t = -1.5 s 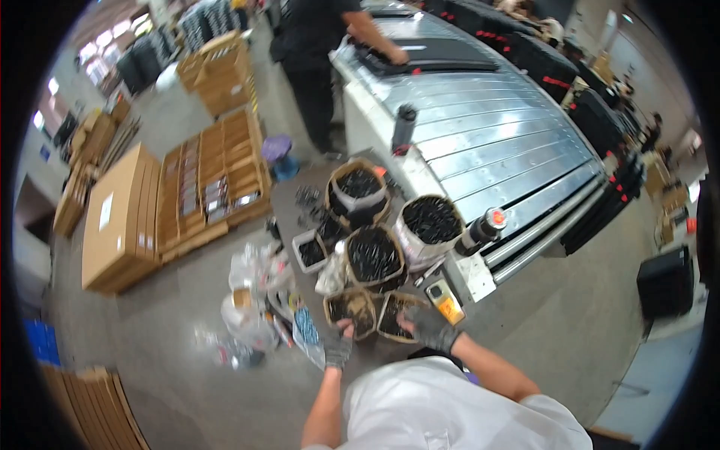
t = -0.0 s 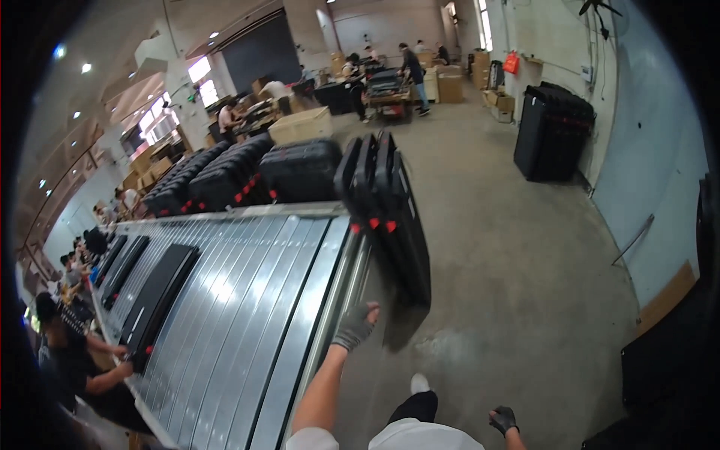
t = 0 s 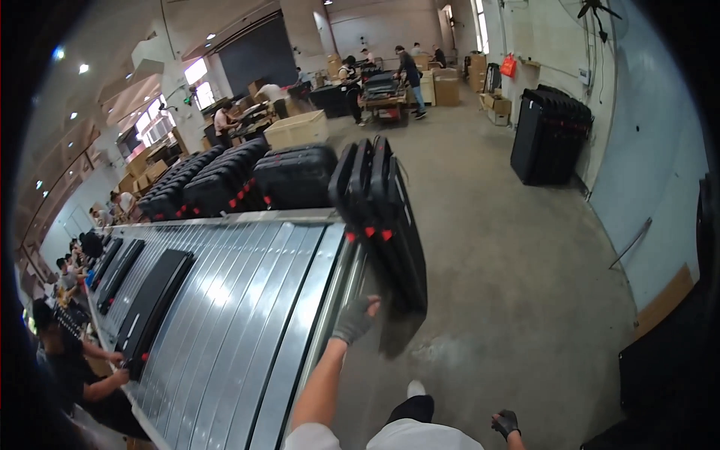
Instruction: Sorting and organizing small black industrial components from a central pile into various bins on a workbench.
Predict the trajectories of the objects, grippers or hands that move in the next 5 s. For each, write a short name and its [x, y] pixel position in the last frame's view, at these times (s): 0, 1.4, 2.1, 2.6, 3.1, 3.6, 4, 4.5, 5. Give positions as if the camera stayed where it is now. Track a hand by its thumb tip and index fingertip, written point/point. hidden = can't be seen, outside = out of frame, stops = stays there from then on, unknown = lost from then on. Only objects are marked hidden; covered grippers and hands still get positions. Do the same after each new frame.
black treadmill deck: [407, 238] [400, 231] [414, 285] [408, 345] [412, 363] [312, 410] [264, 394] [288, 397] [262, 390]
left hand: [378, 312]/[378, 307] [406, 152]/[400, 149] [406, 237]/[393, 220] [371, 369]/[364, 362] [375, 447]/[366, 444] outside [214, 449]/[210, 445] [330, 447]/[341, 438] [290, 438]/[306, 435]
right hand: [491, 418]/[490, 421] [442, 181]/[441, 177] [440, 257]/[429, 264] [434, 279]/[420, 272] [426, 303]/[423, 303] [317, 330]/[306, 306] [239, 328]/[239, 325] [352, 303]/[349, 322] [332, 304]/[341, 318]

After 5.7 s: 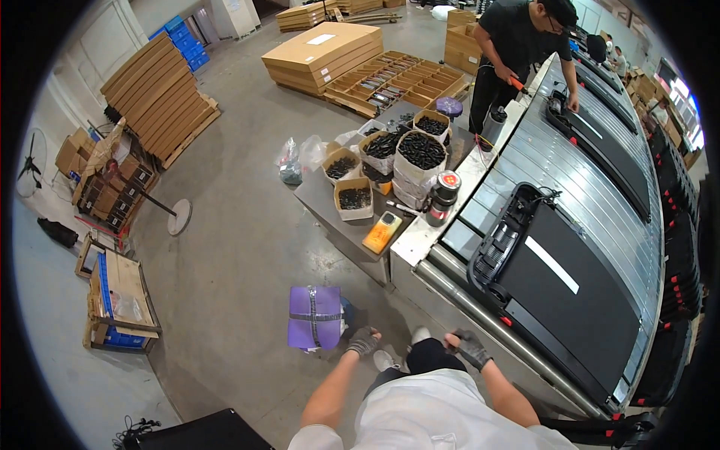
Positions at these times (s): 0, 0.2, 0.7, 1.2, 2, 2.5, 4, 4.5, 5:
left hand: [379, 335]/[376, 334] [341, 315]/[338, 313] [300, 238]/[298, 234] [338, 183]/[351, 180] [345, 180]/[351, 178] [345, 192]/[355, 188] [344, 180]/[348, 180] [341, 176]/[347, 178] [349, 188]/[356, 189]
right hand: [450, 335]/[447, 341] [398, 308]/[398, 312] [358, 249]/[360, 250] [355, 209]/[357, 214] [353, 210]/[357, 210] [350, 210]/[360, 201] [360, 201]/[362, 197] [357, 201]/[360, 200] [353, 196]/[357, 196]

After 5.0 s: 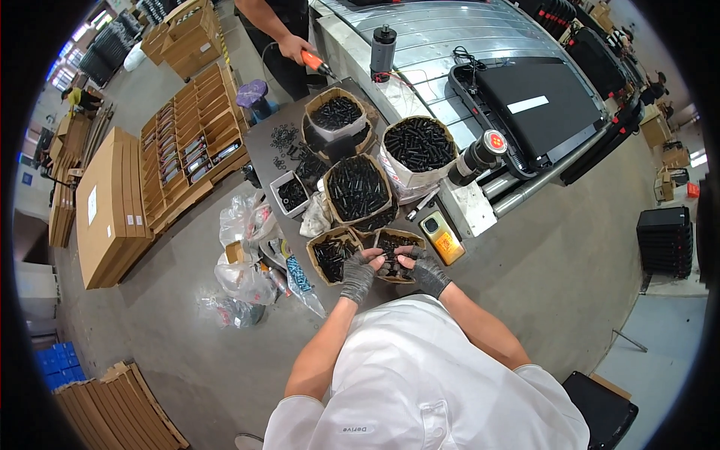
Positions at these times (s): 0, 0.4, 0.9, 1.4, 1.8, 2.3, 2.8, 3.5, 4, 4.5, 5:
right hand: [401, 258]/[396, 252] [401, 256]/[397, 251] [406, 251]/[399, 252] [404, 252]/[394, 252] [414, 250]/[400, 250] [416, 258]/[406, 254] [405, 258]/[402, 264] [403, 257]/[401, 260] [408, 252]/[403, 250] [413, 258]/[407, 252] [405, 259]/[405, 254]

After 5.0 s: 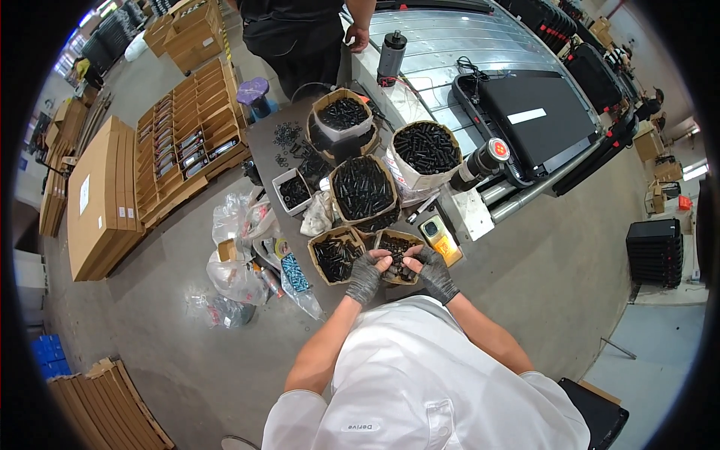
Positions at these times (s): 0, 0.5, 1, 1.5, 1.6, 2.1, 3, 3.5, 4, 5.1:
handful of black bolts: [389, 260] [390, 258] [385, 257] [388, 256] [387, 255] [387, 251] [384, 188] hidden hidden hidden
left hand: [391, 258]/[390, 255] [390, 256]/[389, 252] [385, 254]/[385, 252] [386, 255]/[385, 251] [386, 255]/[385, 250] [390, 255]/[389, 242] [331, 273]/[331, 266] [353, 248]/[347, 239] [349, 251]/[344, 241] [336, 266]/[335, 261]
right hand: [407, 260]/[407, 255] [405, 263]/[405, 257] [403, 265]/[403, 255] [395, 258]/[397, 245] [394, 258]/[396, 244] [397, 250]/[396, 242] [387, 188]/[385, 185] [411, 281]/[411, 276] [417, 275]/[417, 270] [388, 256]/[384, 251]

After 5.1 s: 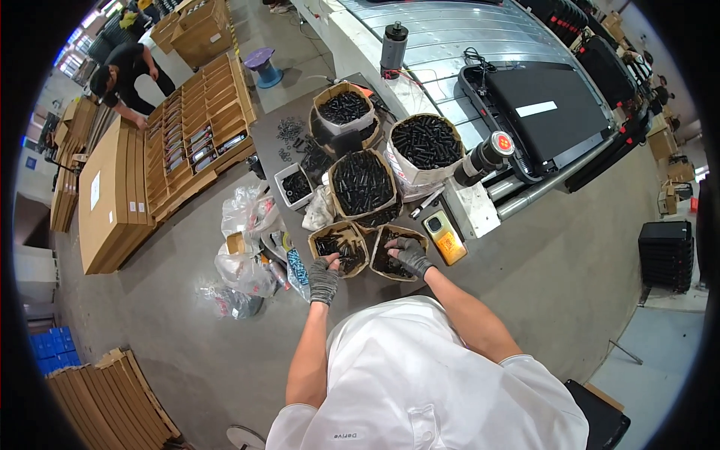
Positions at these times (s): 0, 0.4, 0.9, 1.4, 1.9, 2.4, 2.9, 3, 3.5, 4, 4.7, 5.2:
handful of black bolts: [335, 262] [333, 260] [363, 258] [374, 258] [390, 258] [392, 257] [394, 257] [394, 257] [398, 255] [396, 256] [383, 250] [384, 250]
left hand: [337, 261]/[336, 256] [336, 258]/[335, 253] [366, 257]/[367, 253] [374, 258]/[377, 256] [388, 258]/[390, 256] [391, 257]/[394, 257] [393, 257]/[395, 255] [393, 257]/[396, 254] [395, 257]/[400, 254] [395, 255]/[401, 254] [383, 249]/[387, 244] [384, 249]/[388, 244]
right hand: [389, 252]/[386, 246] [402, 246]/[393, 245] [408, 250]/[397, 249] [406, 255]/[394, 250] [408, 258]/[402, 253] [411, 257]/[401, 252] [410, 257]/[407, 253] [410, 256]/[406, 254] [410, 254]/[408, 251] [410, 248]/[409, 246] [418, 253]/[412, 251] [412, 257]/[411, 251]

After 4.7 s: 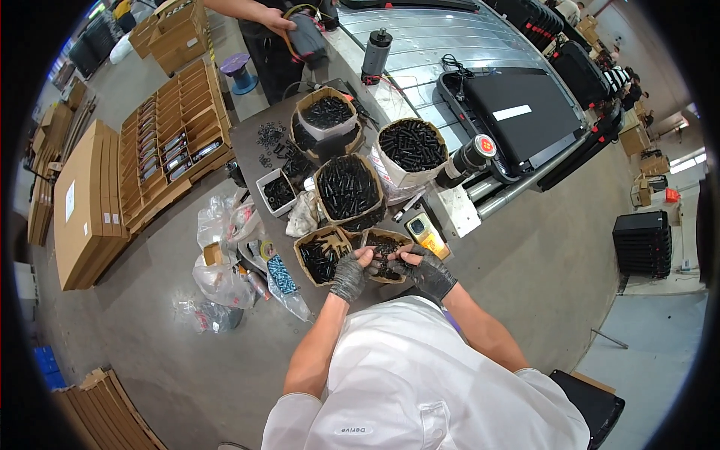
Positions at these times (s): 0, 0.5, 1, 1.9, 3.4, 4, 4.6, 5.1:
handful of black bolts: [370, 253] [372, 253] [374, 251] [375, 248] [377, 262] [366, 254] [357, 193] hidden
left hand: [370, 252]/[374, 248] [371, 252]/[375, 247] [376, 251]/[377, 246] [375, 248]/[376, 243] [385, 267]/[384, 256] [373, 257]/[370, 245] [366, 195]/[364, 193] [341, 193]/[337, 184]
right hand: [406, 254]/[401, 252] [400, 259]/[398, 253] [398, 253]/[400, 248] [393, 251]/[397, 246] [388, 262]/[385, 254] [379, 252]/[366, 253] [382, 242]/[367, 247] [388, 251]/[374, 255]

